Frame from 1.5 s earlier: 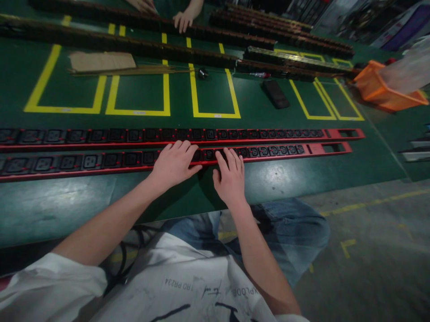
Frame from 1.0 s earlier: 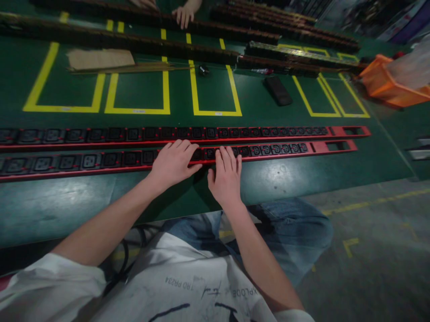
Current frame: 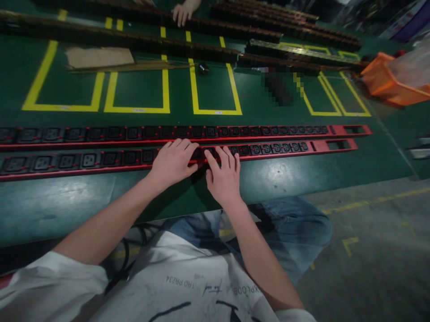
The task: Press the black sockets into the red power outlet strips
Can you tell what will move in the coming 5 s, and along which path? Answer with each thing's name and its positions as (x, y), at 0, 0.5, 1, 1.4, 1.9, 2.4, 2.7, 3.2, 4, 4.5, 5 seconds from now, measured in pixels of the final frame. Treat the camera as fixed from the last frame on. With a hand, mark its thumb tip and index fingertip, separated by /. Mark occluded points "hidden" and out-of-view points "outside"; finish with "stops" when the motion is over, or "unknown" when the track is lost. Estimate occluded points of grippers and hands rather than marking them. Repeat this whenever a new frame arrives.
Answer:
right hand: (208, 170)/(204, 151) (206, 171)/(203, 151) (207, 171)/(203, 150) (207, 171)/(203, 151) (207, 171)/(204, 151) (203, 174)/(199, 152) (203, 173)/(197, 154) (200, 175)/(193, 154) stops

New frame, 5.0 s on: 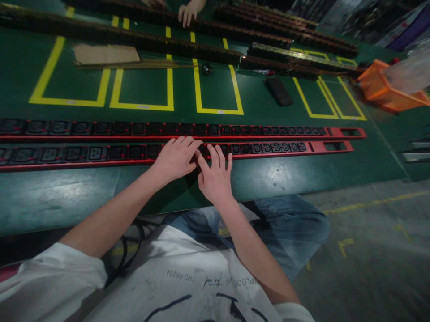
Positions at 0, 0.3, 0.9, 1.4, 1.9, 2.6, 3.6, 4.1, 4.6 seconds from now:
red power outlet strip with black sockets: (187, 151) (187, 152) (191, 151) (200, 150) (205, 150) stops
left hand: (194, 157)/(201, 144) (186, 158)/(186, 144) (198, 160)/(187, 146) (212, 159)/(203, 146) (211, 159)/(205, 144) stops
right hand: (203, 172)/(196, 151) (201, 171)/(195, 150) (215, 168)/(216, 147) (225, 167)/(226, 147) (225, 164)/(230, 145) (221, 167)/(218, 147) stops

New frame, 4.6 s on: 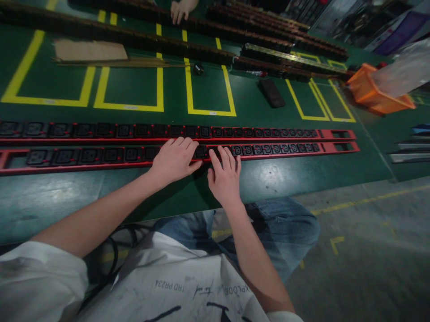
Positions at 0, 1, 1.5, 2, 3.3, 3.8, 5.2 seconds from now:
red power outlet strip with black sockets: (196, 153) (196, 153) (196, 153) (207, 153) stops

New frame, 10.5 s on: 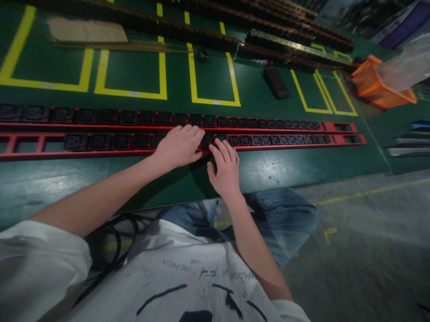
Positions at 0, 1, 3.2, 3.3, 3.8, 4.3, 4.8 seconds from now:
red power outlet strip with black sockets: (210, 141) (210, 141) (211, 141) (210, 140) (210, 141) (230, 143) (226, 144)
left hand: (204, 150)/(201, 137) (204, 149)/(201, 138) (202, 151)/(197, 134) (202, 151)/(197, 134) (201, 153)/(197, 132) (216, 153)/(211, 136) (199, 155)/(191, 139)
right hand: (212, 162)/(208, 146) (211, 162)/(208, 144) (217, 237)/(204, 237) (208, 212)/(206, 219) (209, 204)/(215, 212) (209, 204)/(213, 207) (241, 205)/(231, 212)

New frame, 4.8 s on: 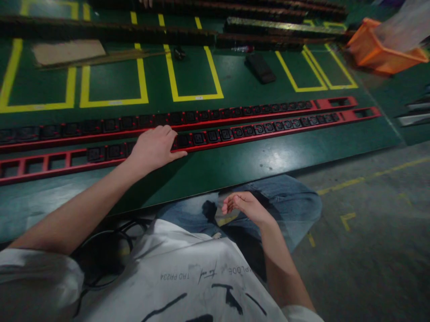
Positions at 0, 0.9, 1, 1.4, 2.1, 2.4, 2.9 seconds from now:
red power outlet strip with black sockets: (212, 137) (224, 134) stops
right hand: (232, 196)/(225, 205) (213, 150)/(206, 137) (213, 149)/(208, 136) (213, 148)/(207, 137) (200, 154)/(195, 139) stops

